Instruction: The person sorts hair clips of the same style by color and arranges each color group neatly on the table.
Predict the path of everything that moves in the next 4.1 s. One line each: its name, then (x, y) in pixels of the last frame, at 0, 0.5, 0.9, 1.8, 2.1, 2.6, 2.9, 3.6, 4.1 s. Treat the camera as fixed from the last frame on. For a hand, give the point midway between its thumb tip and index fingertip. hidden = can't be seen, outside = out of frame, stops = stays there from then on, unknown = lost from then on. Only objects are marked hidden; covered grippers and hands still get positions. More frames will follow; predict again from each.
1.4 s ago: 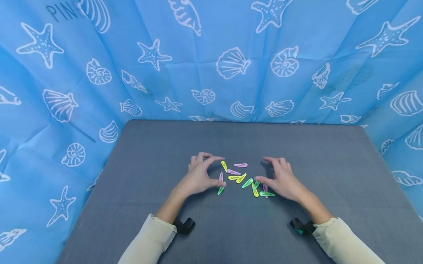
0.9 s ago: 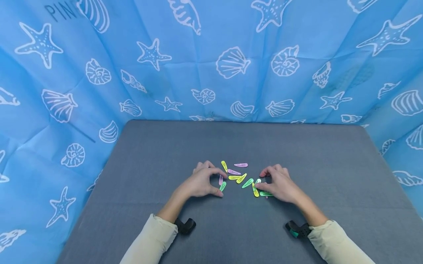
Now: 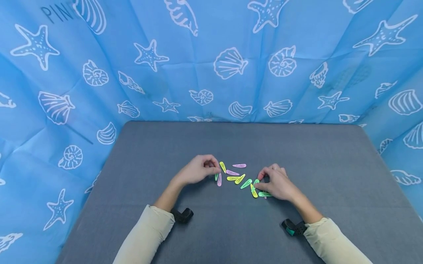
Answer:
green hair clip: (216, 176) (206, 146) (201, 137) stops
green hair clip: (256, 182) (257, 182) (257, 182) (252, 182) (241, 172) (226, 147) (216, 141) (211, 136) (211, 136)
left hand: (224, 170) (212, 139) (206, 130) (206, 136) stops
right hand: (261, 185) (261, 184) (261, 185) (259, 179) (248, 167) (230, 144) (222, 138) (216, 132) (219, 126)

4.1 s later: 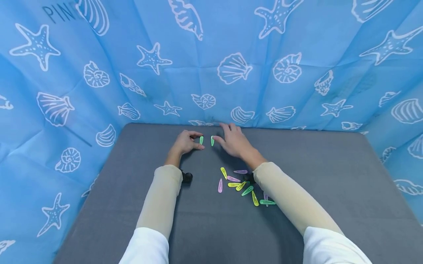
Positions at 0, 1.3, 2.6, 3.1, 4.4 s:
green hair clip: (248, 191) (248, 191) (246, 180) (244, 162) (222, 141)
right hand: (221, 130) (250, 185) (251, 175) (247, 158) (226, 138)

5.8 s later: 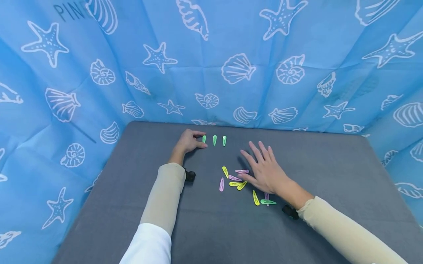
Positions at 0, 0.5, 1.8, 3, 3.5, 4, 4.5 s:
green hair clip: (268, 202) hidden (269, 198) (251, 154) (237, 142) stops
right hand: (245, 164) (259, 183) (274, 201) (254, 150) (241, 137) stops

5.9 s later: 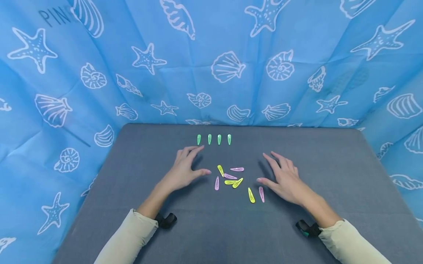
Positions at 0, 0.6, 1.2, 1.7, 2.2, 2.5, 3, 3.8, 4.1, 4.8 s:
pink hair clip: (217, 183) (217, 183) (217, 185) (217, 185) (214, 175) (210, 173) (197, 153) stops
pink hair clip: (262, 194) (262, 194) (261, 194) (262, 194) (262, 195) (262, 195) (261, 194) (262, 195) (262, 193) (236, 169)
left hand: (211, 159) (222, 182) (222, 184) (218, 184) (216, 174) (213, 170) (201, 151) (198, 151) (200, 154) (201, 156)
right hand: (265, 167) (265, 189) (265, 192) (265, 193) (265, 193) (265, 193) (266, 193) (267, 193) (269, 192) (241, 168)

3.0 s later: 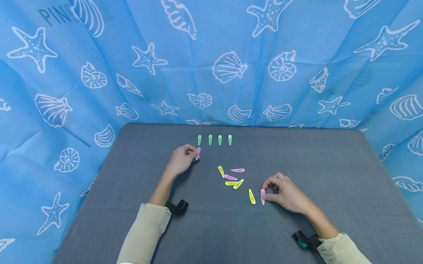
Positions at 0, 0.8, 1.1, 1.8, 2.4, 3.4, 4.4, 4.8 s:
pink hair clip: (262, 196) (263, 196) (263, 194) (237, 170) (214, 156) (209, 154) stops
right hand: (267, 194) (268, 194) (270, 193) (242, 169) (218, 154) (213, 145) (239, 163) (244, 169)

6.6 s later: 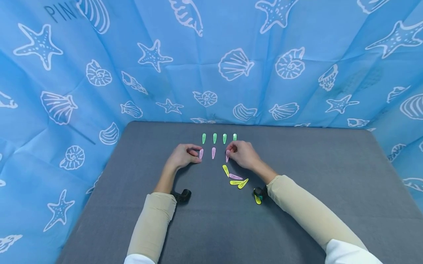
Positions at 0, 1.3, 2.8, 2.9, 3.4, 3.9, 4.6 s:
pink hair clip: (235, 177) hidden (233, 178) (233, 177) (236, 159) (235, 153) (235, 153)
right hand: (231, 153) (226, 155) (239, 179) (240, 178) (240, 157) (239, 150) (244, 151)

